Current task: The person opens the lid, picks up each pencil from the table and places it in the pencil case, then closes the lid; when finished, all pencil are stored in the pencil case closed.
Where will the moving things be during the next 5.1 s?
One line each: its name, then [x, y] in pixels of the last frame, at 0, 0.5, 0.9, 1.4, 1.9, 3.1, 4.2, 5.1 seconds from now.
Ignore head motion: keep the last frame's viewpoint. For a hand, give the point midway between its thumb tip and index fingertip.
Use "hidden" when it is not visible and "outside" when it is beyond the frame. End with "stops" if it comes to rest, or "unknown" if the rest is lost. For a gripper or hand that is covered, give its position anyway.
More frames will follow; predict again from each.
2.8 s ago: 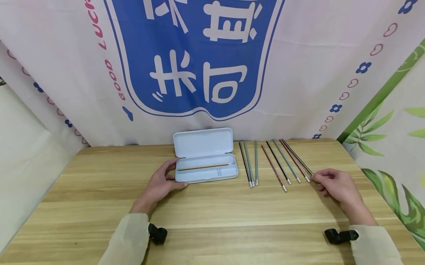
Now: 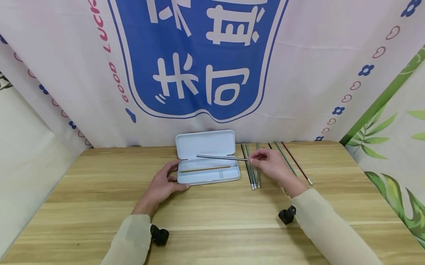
black and silver striped pencil: [223, 158] [213, 164] [207, 165] stops
right hand: [243, 159] [233, 158] [227, 160] [224, 160] [224, 162] [231, 152] [278, 164] [298, 174]

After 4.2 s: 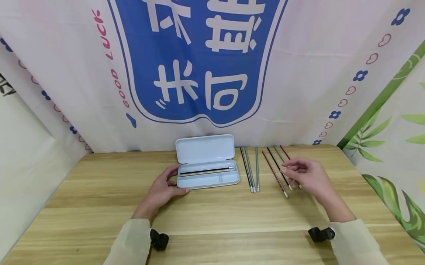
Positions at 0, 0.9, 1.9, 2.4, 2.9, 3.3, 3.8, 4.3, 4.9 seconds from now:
red striped pencil: [288, 158] [288, 158] [293, 166] [294, 166] [297, 167] [299, 167] [300, 161] [293, 158] [265, 158]
right hand: [277, 167] [297, 177] [300, 185] [301, 185] [301, 184] [302, 182] [305, 176] [300, 174] [280, 174]

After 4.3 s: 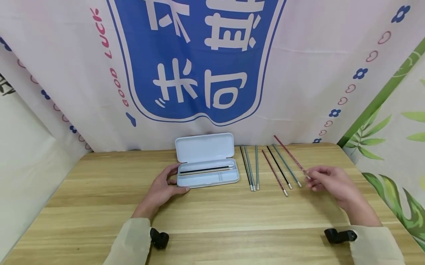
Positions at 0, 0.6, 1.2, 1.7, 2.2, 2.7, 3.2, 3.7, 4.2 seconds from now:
red striped pencil: [292, 157] [264, 157] [238, 162] [230, 165] [212, 166] [208, 166] stops
right hand: [300, 173] [280, 173] [257, 164] [248, 161] [230, 160] [224, 160] [221, 164] [221, 165] [220, 161]

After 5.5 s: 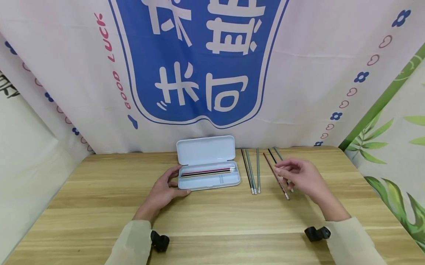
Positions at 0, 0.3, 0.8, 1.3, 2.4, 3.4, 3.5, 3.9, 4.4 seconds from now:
teal pencil: [280, 156] [280, 156] [280, 156] [288, 167] [286, 167] [288, 165] [288, 163] [291, 153] [287, 151]
right hand: [270, 168] [281, 174] [292, 182] [292, 184] [294, 187] [293, 182] [293, 180] [297, 172] [294, 170]

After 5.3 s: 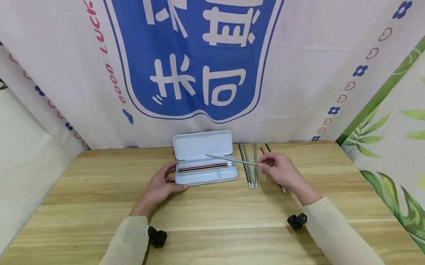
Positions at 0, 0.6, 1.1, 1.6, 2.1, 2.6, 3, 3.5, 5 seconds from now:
teal pencil: [232, 160] [218, 157] [210, 161] [204, 162] stops
right hand: [253, 163] [237, 154] [229, 156] [222, 158] [221, 160] [220, 161] [220, 161] [230, 154] [278, 170]

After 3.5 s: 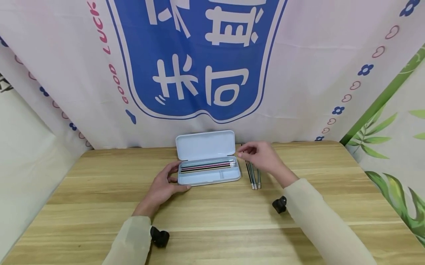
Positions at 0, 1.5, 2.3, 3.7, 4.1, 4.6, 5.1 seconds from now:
black pencil: [279, 161] [279, 161] [286, 165] [288, 158] [287, 157] [263, 149] [235, 157]
right hand: [233, 154] [281, 171] [284, 182] [289, 178] [288, 176] [273, 166] [253, 159]

